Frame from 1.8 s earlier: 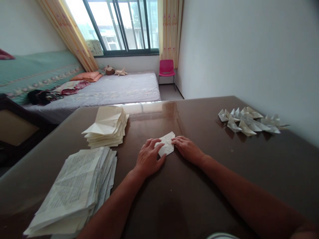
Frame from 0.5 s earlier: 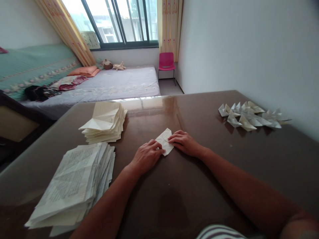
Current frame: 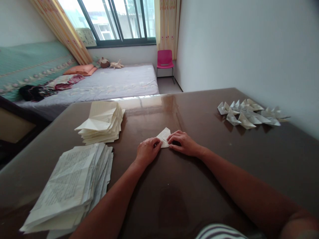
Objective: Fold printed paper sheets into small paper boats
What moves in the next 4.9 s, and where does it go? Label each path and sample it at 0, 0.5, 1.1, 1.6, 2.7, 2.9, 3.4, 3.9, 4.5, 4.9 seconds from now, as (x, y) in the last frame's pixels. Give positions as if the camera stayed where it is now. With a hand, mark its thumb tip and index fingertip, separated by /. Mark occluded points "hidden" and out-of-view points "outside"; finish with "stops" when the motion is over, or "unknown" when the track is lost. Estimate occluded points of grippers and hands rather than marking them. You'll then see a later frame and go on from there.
left hand: (161, 142)/(160, 144) (160, 141)/(160, 141) (161, 142)/(161, 143) (162, 141)/(161, 143) (164, 148)/(165, 146) (165, 150)/(165, 144) (167, 151)/(167, 145) (171, 156)/(169, 145) (170, 155)/(170, 146) (170, 155)/(171, 147)
right hand: (170, 147)/(169, 145) (168, 144)/(170, 145) (169, 145)/(171, 146) (169, 145)/(172, 147) (169, 145)/(172, 147) (169, 146)/(172, 148) (168, 145)/(172, 147) (175, 141)/(170, 140) (173, 143)/(171, 142) (172, 143)/(170, 143)

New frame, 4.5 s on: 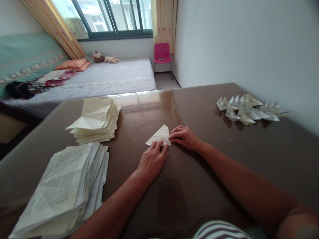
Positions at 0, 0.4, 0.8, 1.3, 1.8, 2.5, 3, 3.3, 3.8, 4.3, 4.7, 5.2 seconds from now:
partly folded white paper sheet: (160, 136) (161, 136) (162, 137) (165, 145) (169, 145) (167, 139) (167, 141) (167, 142) (167, 141) (165, 142) stops
left hand: (168, 153)/(168, 144) (168, 153)/(169, 144) (160, 146)/(161, 135) (159, 146)/(163, 146) (163, 147)/(162, 148) (164, 152)/(164, 148) (164, 147)/(166, 139) (164, 148)/(165, 138) (164, 148)/(167, 140) (165, 148)/(167, 141) (157, 140)/(160, 135) (162, 144)/(164, 137)
right hand: (171, 141)/(169, 140) (170, 141)/(168, 141) (169, 143)/(167, 143) (170, 145)/(163, 137) (166, 145)/(167, 147) (169, 133)/(170, 135) (168, 137)/(165, 135) (169, 138)/(165, 136) (170, 141)/(163, 134) (166, 141)/(162, 132) stops

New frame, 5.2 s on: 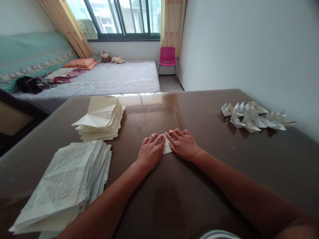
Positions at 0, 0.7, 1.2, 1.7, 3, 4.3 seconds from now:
left hand: (164, 146)/(167, 139) (169, 155)/(168, 146) (168, 154)/(166, 147) (163, 148)/(164, 146) (164, 149)/(165, 147) (167, 153)/(166, 146)
right hand: (170, 142)/(165, 134) (171, 140)/(170, 140) (172, 141)/(167, 139) (171, 144)/(167, 142) (172, 145)/(170, 146) (175, 147)/(170, 147)

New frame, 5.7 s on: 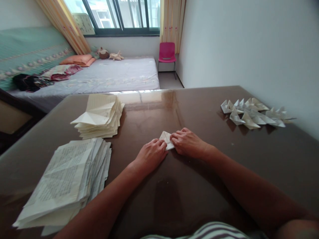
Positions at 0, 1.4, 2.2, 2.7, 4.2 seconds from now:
left hand: (168, 152)/(165, 149) (160, 141)/(154, 145) (163, 149)/(169, 142) (163, 151)/(168, 142) (158, 151)/(159, 147)
right hand: (175, 145)/(174, 144) (174, 137)/(178, 136) (174, 135)/(177, 135) (175, 150)/(171, 147) unknown

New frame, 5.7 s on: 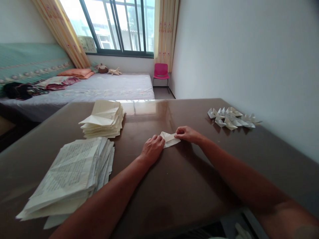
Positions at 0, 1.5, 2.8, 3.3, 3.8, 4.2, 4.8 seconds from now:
left hand: (163, 144)/(162, 145) (162, 143)/(166, 138) (172, 148)/(176, 141) (172, 146)/(176, 140) (172, 145)/(176, 139) (168, 141)/(171, 139) (157, 145)/(155, 141)
right hand: (174, 137)/(177, 137) (179, 135)/(178, 135) (177, 139)/(176, 137) (176, 139)/(176, 140) (184, 140)/(175, 138) (178, 141)/(173, 140) (174, 143)/(170, 142)

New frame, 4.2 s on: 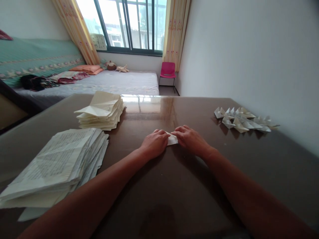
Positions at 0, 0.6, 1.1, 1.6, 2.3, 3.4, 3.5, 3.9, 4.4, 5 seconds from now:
partly folded white paper sheet: (171, 139) (162, 140) (162, 140) (163, 140) (166, 139) (165, 138) (165, 138) (165, 136) stops
left hand: (166, 138)/(170, 137) (154, 142)/(152, 138) (153, 142)/(154, 143) (151, 146)/(155, 149) (157, 145)/(157, 146) (162, 147)/(159, 147) (160, 147)/(159, 148) (159, 143)/(158, 145) (157, 137)/(157, 138) (158, 137)/(156, 138)
right hand: (178, 139)/(173, 138) (173, 141)/(168, 140) (173, 142)/(168, 140) (175, 142)/(168, 139) (174, 146)/(168, 133) (177, 142)/(176, 144) (177, 142)/(175, 143) (177, 139)/(175, 140) (174, 135)/(173, 135) (172, 135)/(174, 136)

